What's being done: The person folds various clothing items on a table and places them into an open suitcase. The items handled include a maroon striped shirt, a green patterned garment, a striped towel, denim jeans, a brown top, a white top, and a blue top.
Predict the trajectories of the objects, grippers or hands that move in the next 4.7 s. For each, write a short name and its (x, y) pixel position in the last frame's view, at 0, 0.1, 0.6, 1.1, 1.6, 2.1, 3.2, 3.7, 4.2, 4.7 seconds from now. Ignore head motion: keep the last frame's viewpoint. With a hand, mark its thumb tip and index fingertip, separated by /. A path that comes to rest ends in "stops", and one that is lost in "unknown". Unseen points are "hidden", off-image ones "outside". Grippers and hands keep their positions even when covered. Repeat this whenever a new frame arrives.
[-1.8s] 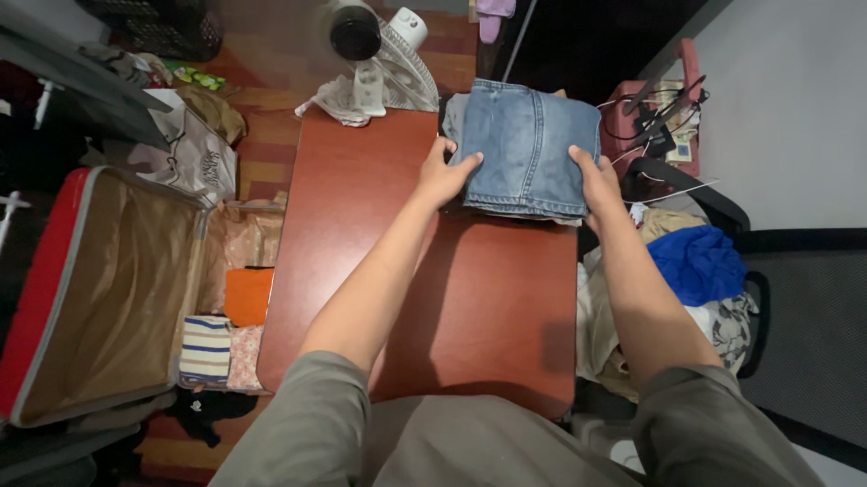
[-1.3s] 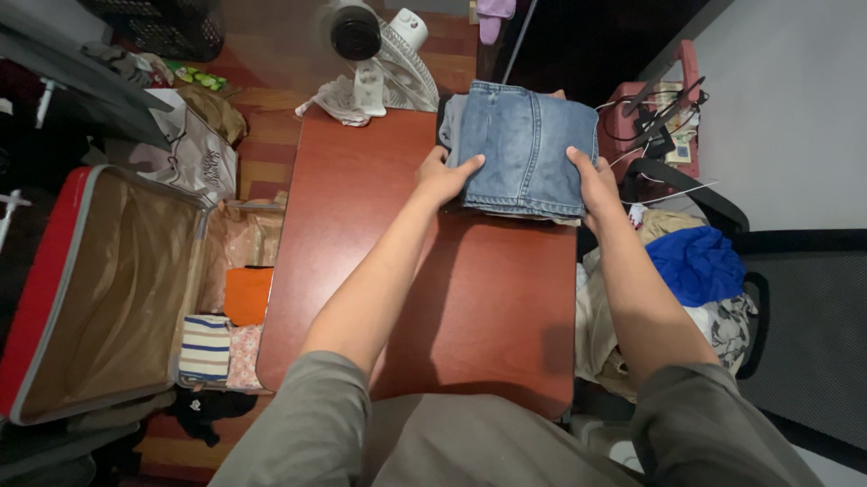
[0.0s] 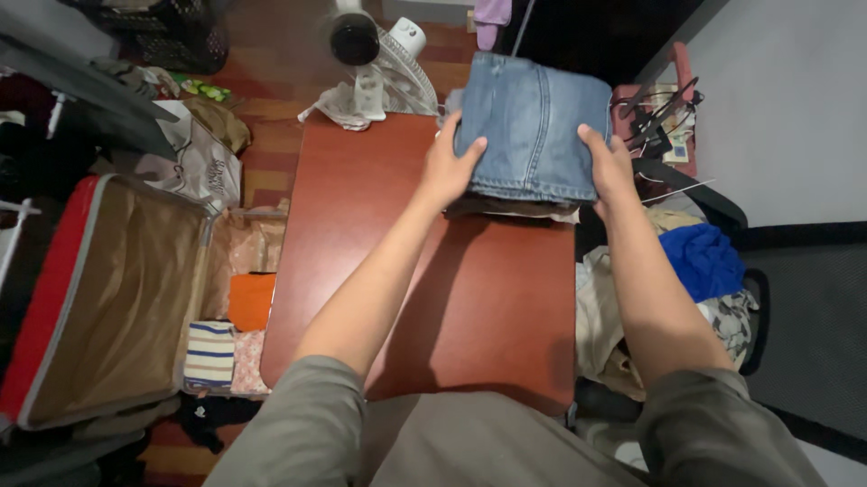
stack of folded clothes topped by blue denim jeans: (534, 130) (536, 140) (533, 154) (534, 142) (447, 241) (426, 289) (425, 288) (427, 289) (425, 292) (365, 297)
left hand: (483, 143)/(463, 111) (483, 154)/(464, 124) (486, 164)/(467, 132) (483, 153)/(460, 118) (400, 266)/(369, 233) (390, 315)/(359, 284) (387, 292)/(370, 271) (391, 293)/(371, 271) (390, 299)/(370, 277) (329, 317)/(300, 300)
right hand: (586, 129)/(579, 133) (584, 140)/(584, 143) (580, 157)/(576, 161) (586, 143)/(577, 148) (494, 237)/(503, 224) (461, 284)/(490, 247) (454, 278)/(471, 242) (457, 275)/(472, 241) (456, 280)/(470, 245) (395, 279)/(403, 240)

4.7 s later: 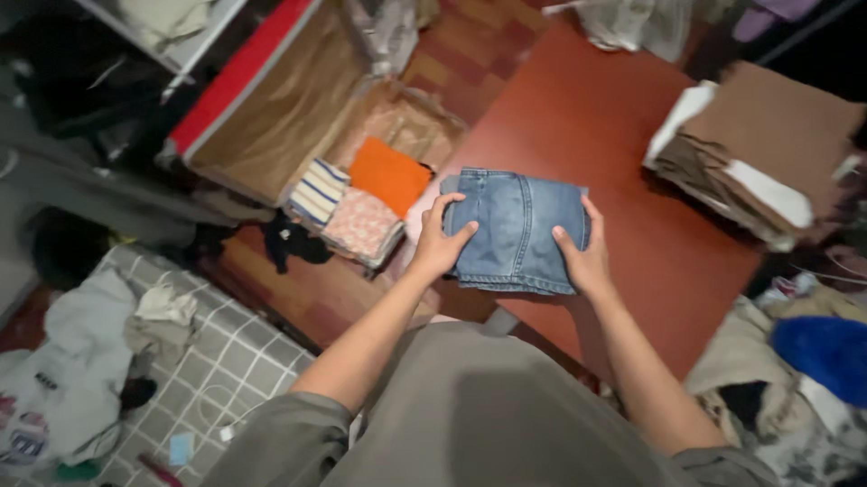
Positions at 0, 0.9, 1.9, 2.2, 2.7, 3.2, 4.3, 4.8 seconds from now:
stack of folded clothes topped by blue denim jeans: (518, 230) (344, 175) (348, 112) (354, 111) (368, 118) (371, 123) (371, 138) (378, 131)
left hand: (475, 228)/(460, 198) (302, 188)/(274, 166) (324, 124)/(306, 114) (338, 123)/(320, 115) (358, 137)/(341, 135) (365, 145)/(345, 142) (379, 165)/(380, 157) (372, 154)/(369, 151)
right hand: (556, 230)/(585, 198) (374, 162)/(387, 122) (365, 97)/(365, 69) (372, 95)/(371, 69) (373, 100)/(367, 80) (378, 107)/(371, 88) (379, 145)/(376, 125) (381, 158)/(378, 146)

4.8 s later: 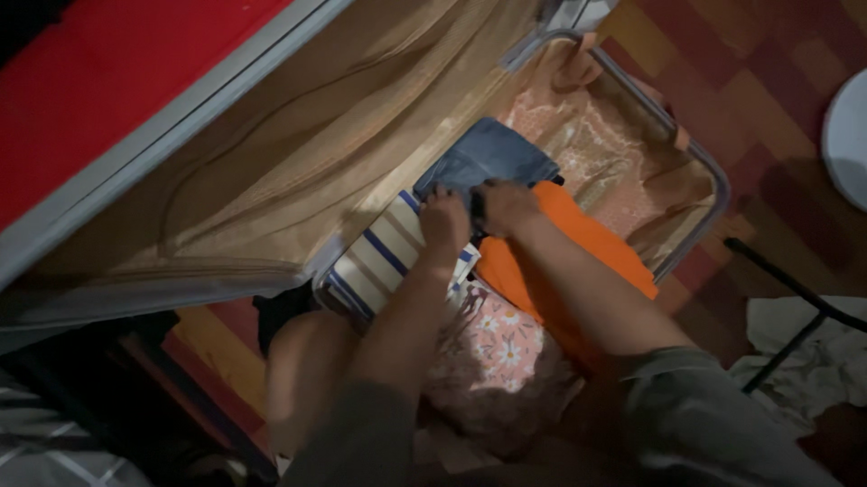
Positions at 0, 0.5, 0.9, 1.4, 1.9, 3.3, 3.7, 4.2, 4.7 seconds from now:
stack of folded clothes topped by blue denim jeans: (485, 165) (440, 169) stops
left hand: (459, 203)/(453, 192) (456, 209)/(458, 172) (424, 364)/(436, 328) outside outside outside outside unknown
right hand: (476, 222)/(475, 193) (504, 196)/(505, 177) (518, 328)/(505, 322) outside outside outside outside unknown

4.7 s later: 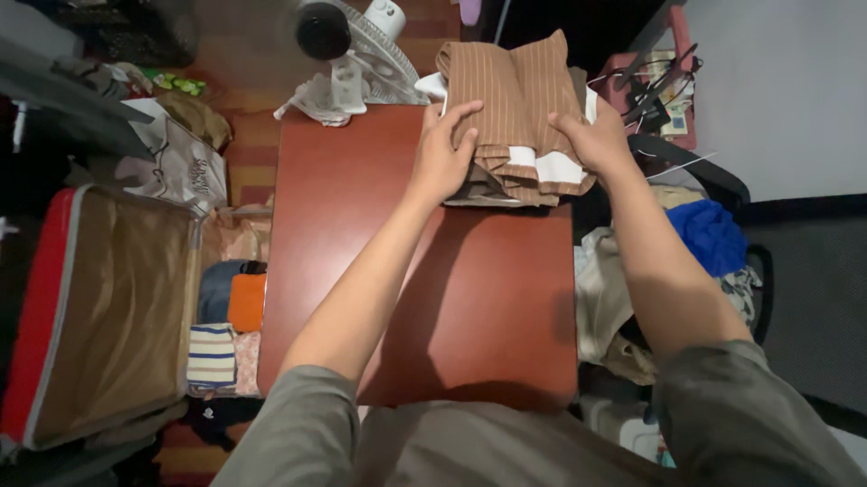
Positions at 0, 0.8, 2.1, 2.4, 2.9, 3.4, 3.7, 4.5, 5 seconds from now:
stack of folded clothes topped by a brown ribbed top: (512, 115) (433, 288) (208, 383) (146, 407) (110, 376) (142, 314) (159, 293) (197, 285) (205, 285)
left hand: (475, 134)/(477, 104) (387, 318)/(385, 293) (186, 435)/(158, 413) (133, 460)/(98, 444) (87, 425)/(56, 411) (144, 347)/(120, 336) (175, 323)/(152, 312) (220, 315)/(212, 309) (221, 314)/(205, 304)
right hand: (553, 120)/(560, 95) (473, 290)/(511, 267) (233, 370)/(240, 327) (158, 393)/(159, 350) (130, 358)/(126, 319) (162, 296)/(144, 270) (165, 278)/(147, 260) (201, 267)/(194, 250) (218, 308)/(203, 288)

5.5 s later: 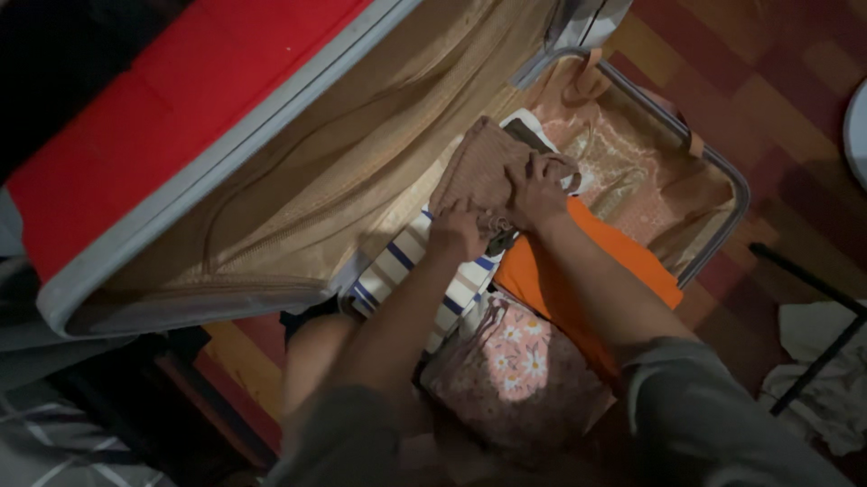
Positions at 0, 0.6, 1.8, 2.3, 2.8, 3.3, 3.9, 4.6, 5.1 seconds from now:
stack of folded clothes topped by a brown ribbed top: (497, 174) (503, 170) (449, 145) stops
left hand: (491, 233)/(483, 200) (484, 235)/(473, 189) (492, 408)/(505, 388) outside outside outside outside outside outside
right hand: (494, 208)/(509, 163) (490, 215)/(512, 169) outside/(721, 458) outside outside outside outside outside outside

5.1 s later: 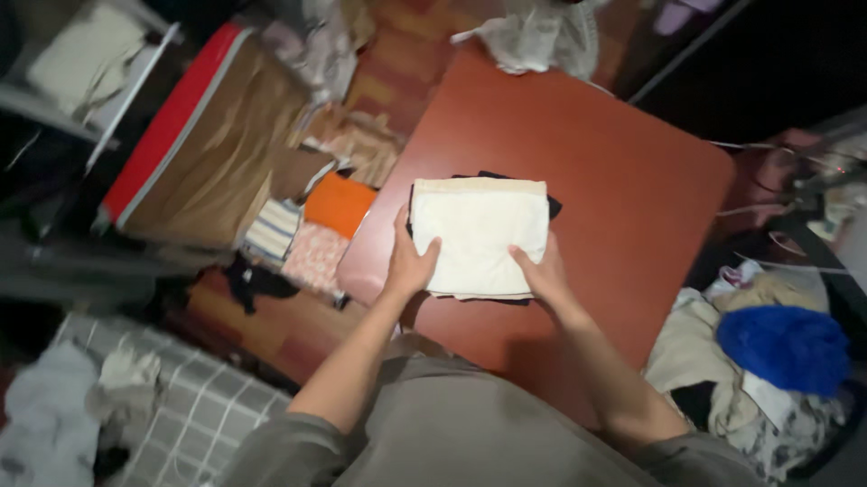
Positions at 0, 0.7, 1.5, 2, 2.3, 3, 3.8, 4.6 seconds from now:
stack of folded clothes topped by a cream-white top: (480, 238) (442, 264) (375, 234) (310, 197) (327, 181) (382, 145) (387, 175) (395, 180)
left hand: (438, 242)/(406, 207) (381, 299)/(354, 257) (288, 250)/(272, 213) (234, 195)/(223, 166) (263, 178)/(257, 153) (336, 143)/(331, 119) (348, 172)/(346, 153) (332, 172)/(336, 157)
right hand: (512, 248)/(534, 229) (463, 273)/(485, 255) (373, 239)/(394, 218) (302, 189)/(324, 172) (323, 176)/(342, 167) (381, 148)/(397, 141) (391, 186)/(410, 172) (388, 195)/(401, 180)

